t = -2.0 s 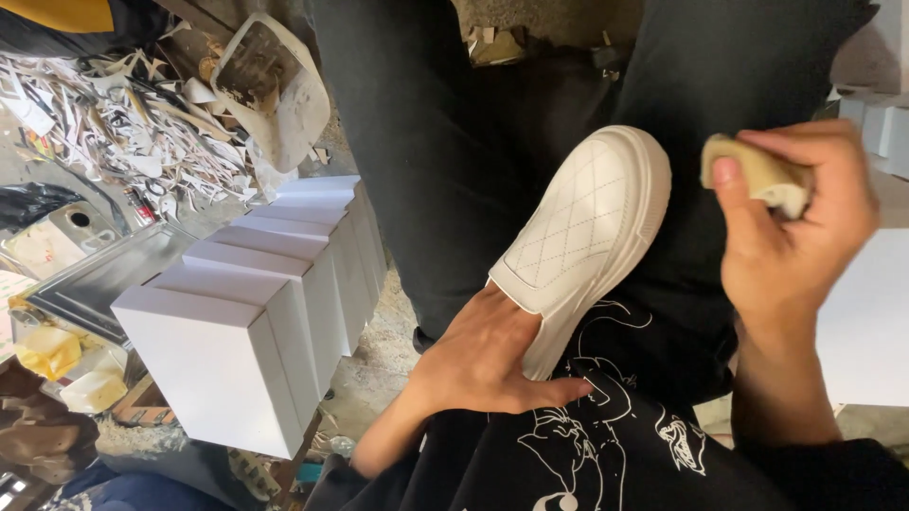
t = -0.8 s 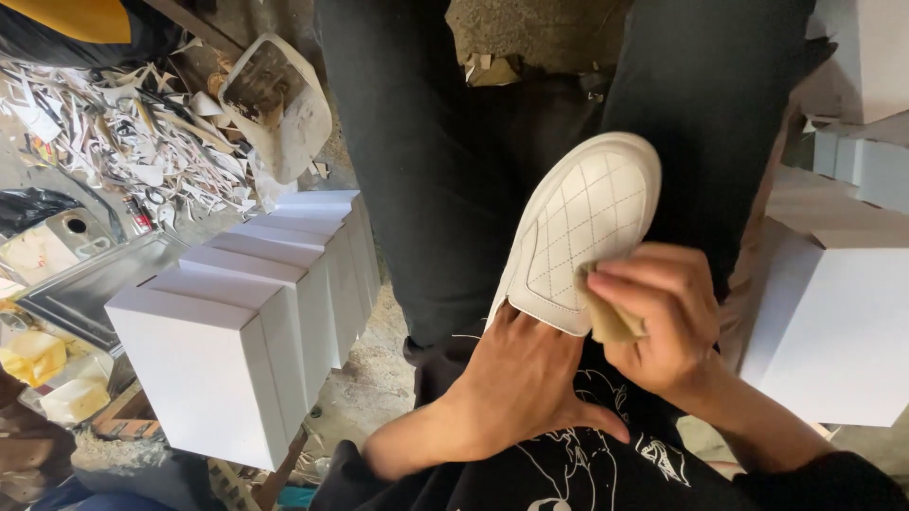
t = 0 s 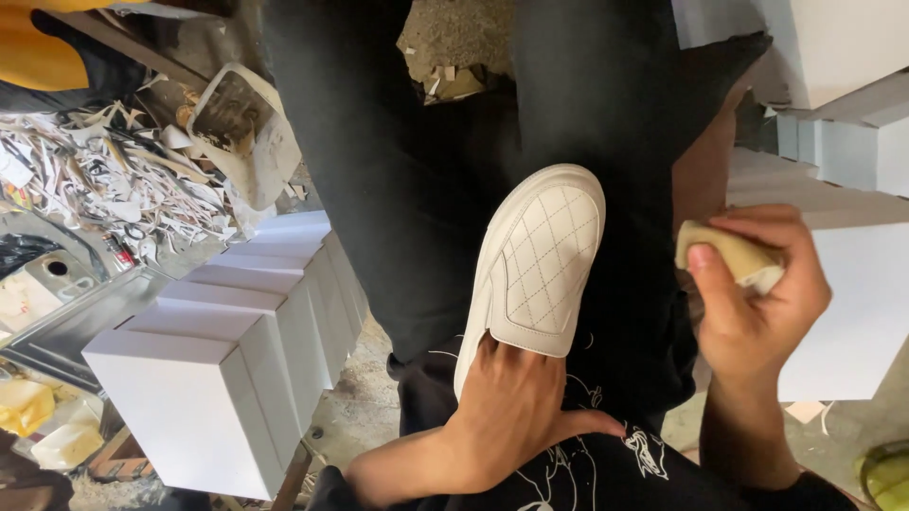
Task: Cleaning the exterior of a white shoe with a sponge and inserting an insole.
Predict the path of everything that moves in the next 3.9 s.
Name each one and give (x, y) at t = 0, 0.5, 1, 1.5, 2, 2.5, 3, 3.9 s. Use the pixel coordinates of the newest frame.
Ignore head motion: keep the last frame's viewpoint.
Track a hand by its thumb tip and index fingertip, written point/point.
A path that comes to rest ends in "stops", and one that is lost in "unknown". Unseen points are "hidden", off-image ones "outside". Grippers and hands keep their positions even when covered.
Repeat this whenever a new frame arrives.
folded tan sponge: (730, 255) (633, 201) (587, 137) (593, 191) (590, 210) (683, 154) (582, 194) (596, 180)
left hand: (625, 435)/(534, 375) (631, 418)/(549, 354) (623, 411)/(556, 291) (626, 401)/(554, 298) (624, 397)/(549, 315) (625, 398)/(544, 355) (621, 399)/(555, 314) (629, 406)/(548, 388)
right hand: (697, 240)/(723, 229) (600, 182)/(623, 182) (549, 131)/(560, 119) (556, 177)/(565, 169) (563, 196)/(564, 181) (636, 151)/(660, 128) (546, 184)/(553, 175) (552, 176)/(561, 169)

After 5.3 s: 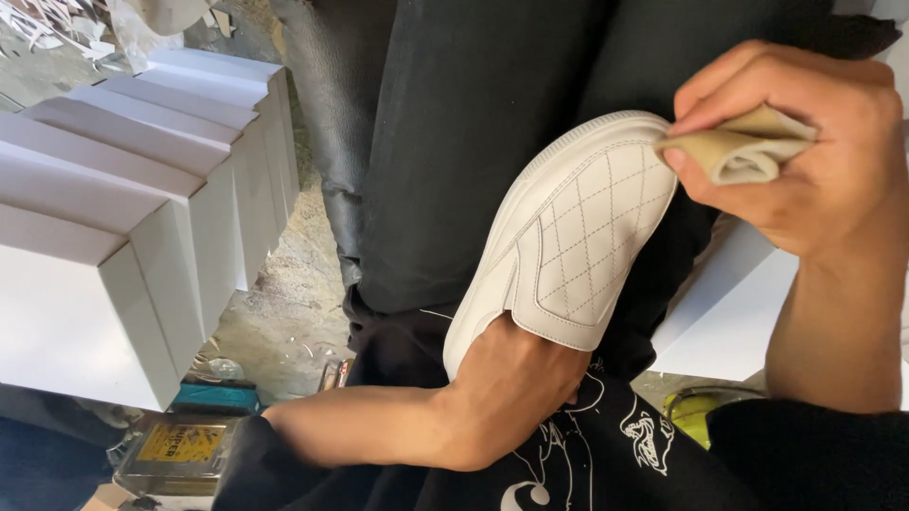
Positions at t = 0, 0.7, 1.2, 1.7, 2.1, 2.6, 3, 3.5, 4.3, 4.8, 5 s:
white quilted slip-on shoe: (565, 244) (567, 242) (563, 239) (570, 240) (556, 259) (559, 231) (555, 227) (568, 228) hidden hidden hidden
folded tan sponge: (736, 149) (761, 146) (730, 149) (754, 109) (585, 172) (665, 259) (686, 254) (862, 261) outside outside outside
left hand: (547, 328)/(565, 309) (567, 376)/(547, 340) (552, 321)/(567, 312) (541, 322)/(552, 331) (545, 324)/(560, 330) (548, 321)/(558, 343) (558, 373)/(536, 348) (565, 395)/(528, 320) unknown
right hand: (655, 148)/(684, 129) (681, 152)/(708, 130) (653, 138)/(682, 121) (668, 130)/(678, 105) (561, 171)/(550, 165) (604, 228)/(618, 216) (654, 206)/(677, 212) (811, 184)/(838, 195) outside outside outside

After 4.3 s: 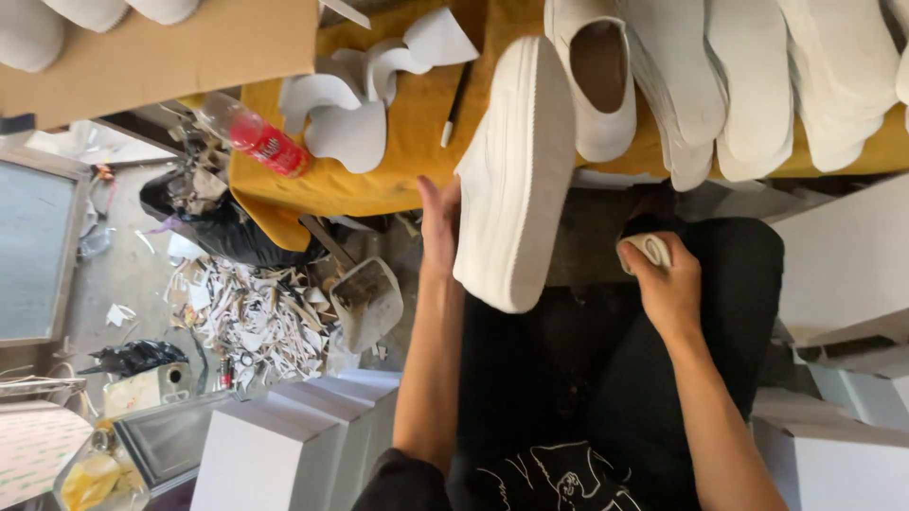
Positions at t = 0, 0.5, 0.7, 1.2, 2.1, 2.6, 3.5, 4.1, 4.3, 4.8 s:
white quilted slip-on shoe: (514, 173) (533, 200) (504, 166) (512, 69) (518, 80) stops
folded tan sponge: (646, 253) (637, 256) (633, 253) (629, 244) (469, 168) (434, 107) stops
tan and white insole: (675, 64) (675, 64) (675, 64) (675, 64) (675, 64) (675, 64) (633, 178) (658, 208) (677, 205) (730, 193)
left hand: (417, 167)/(500, 154) (465, 178)/(519, 159) (455, 154)/(506, 138) (587, 36)/(532, 78) (462, 175)/(452, 164) (427, 111)/(408, 103) (586, 229)/(594, 218) (615, 254)/(620, 237) (615, 225)/(610, 198) (565, 121)/(603, 143)
right hand: (624, 250)/(637, 246) (612, 252)/(627, 250) (610, 251)/(625, 244) (623, 252)/(624, 227) (527, 166)/(535, 142) (662, 72)/(679, 30) (666, 207)/(665, 200) (602, 239)/(646, 196) (640, 227)/(671, 191) (766, 214)/(679, 193)

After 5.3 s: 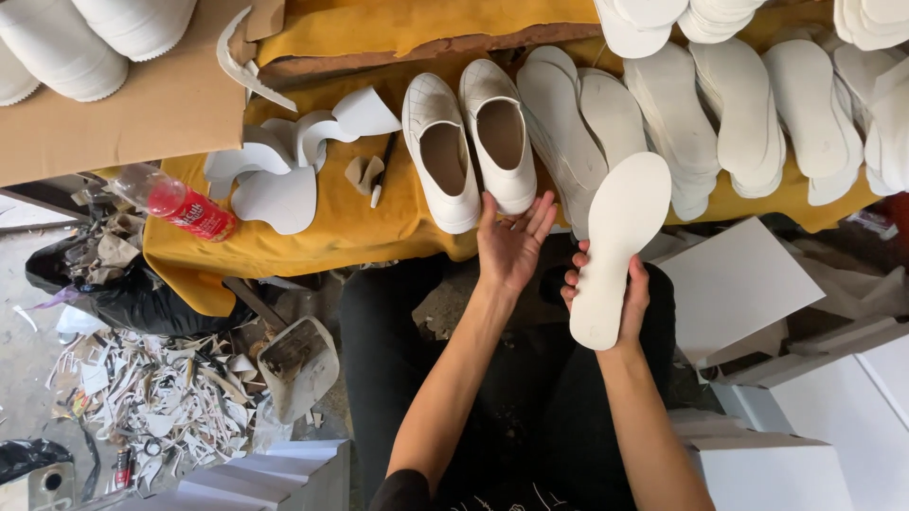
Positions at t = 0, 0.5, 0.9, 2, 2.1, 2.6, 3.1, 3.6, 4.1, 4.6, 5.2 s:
white quilted slip-on shoe: (498, 135) (504, 147) (506, 168) (514, 214) (507, 213) (504, 212) (490, 210) (497, 214) (503, 213) (513, 218) (493, 212)
tan and white insole: (616, 248) (612, 248) (624, 262) (551, 355) (548, 347) (536, 313) (519, 270) (514, 281) hidden hidden (523, 280)
left hand: (482, 190)/(521, 202) (494, 201)/(524, 207) (489, 193)/(539, 199) (485, 270)/(505, 220) (484, 270)/(505, 220) (494, 276)/(496, 222) (487, 273)/(485, 223) (492, 276)/(490, 219) (499, 278)/(496, 223) (501, 281)/(502, 224) (490, 276)/(490, 224)
right hand: (637, 255)/(584, 244) (631, 258)/(580, 246) (640, 257)/(602, 256) (545, 358)/(578, 324) (539, 348)/(574, 315) (514, 297)/(551, 257) (516, 292)/(516, 288) (511, 270)/(512, 263) (518, 256)/(517, 236) (531, 261)/(528, 248) (503, 270)/(507, 267)

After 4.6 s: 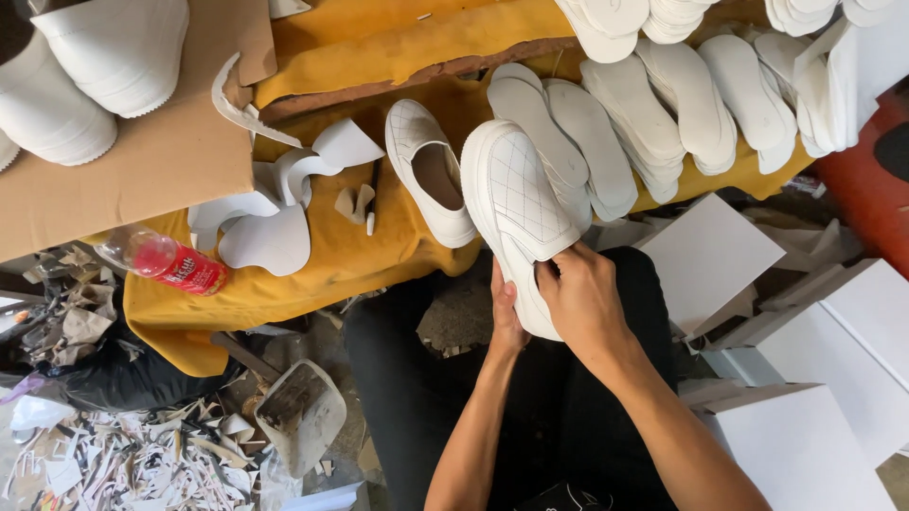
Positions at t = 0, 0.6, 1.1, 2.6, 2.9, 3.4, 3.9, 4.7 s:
white quilted slip-on shoe: (518, 220) (497, 218) (511, 212) (517, 218) (510, 215) (518, 220) (518, 223) (487, 222)
tan and white insole: hidden (545, 275) hidden (532, 292) (524, 282) (532, 277) (534, 274) hidden
left hand: (516, 282)/(503, 229) (503, 280)/(490, 231) (509, 280)/(496, 230) (504, 286)/(510, 235) (496, 280)/(502, 232) (505, 281)/(512, 236) (503, 280)/(503, 235) (508, 291)/(488, 247)
right hand: (543, 258)/(538, 246) (521, 269)/(523, 267) (539, 242)/(535, 244) (537, 325)/(531, 316) (529, 304)/(539, 322) (536, 320)/(537, 319) (549, 325)/(550, 330) (526, 259)/(523, 241)

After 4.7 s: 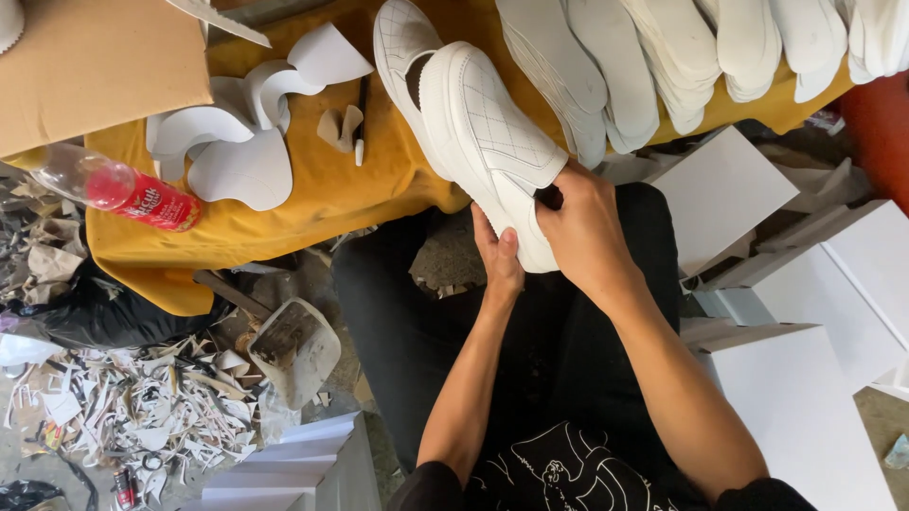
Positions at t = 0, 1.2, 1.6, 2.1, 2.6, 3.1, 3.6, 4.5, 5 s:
white quilted slip-on shoe: (493, 150) (463, 150) (470, 150) (464, 148) (474, 147) (480, 145) (475, 145) (508, 153) (499, 155)
left hand: (514, 230)/(492, 181) (493, 228)/(450, 180) (496, 228)/(454, 184) (500, 225)/(448, 175) (497, 225)/(460, 172) (500, 223)/(467, 171) (480, 223)/(463, 168) (495, 227)/(485, 166) (486, 225)/(474, 167)
right hand: (537, 194)/(534, 173) (506, 212)/(516, 157) (507, 202)/(502, 157) (508, 205)/(499, 183) (514, 193)/(507, 190) (520, 188)/(513, 182) (498, 230)/(484, 209) (543, 269)/(503, 213) (538, 264)/(526, 263)

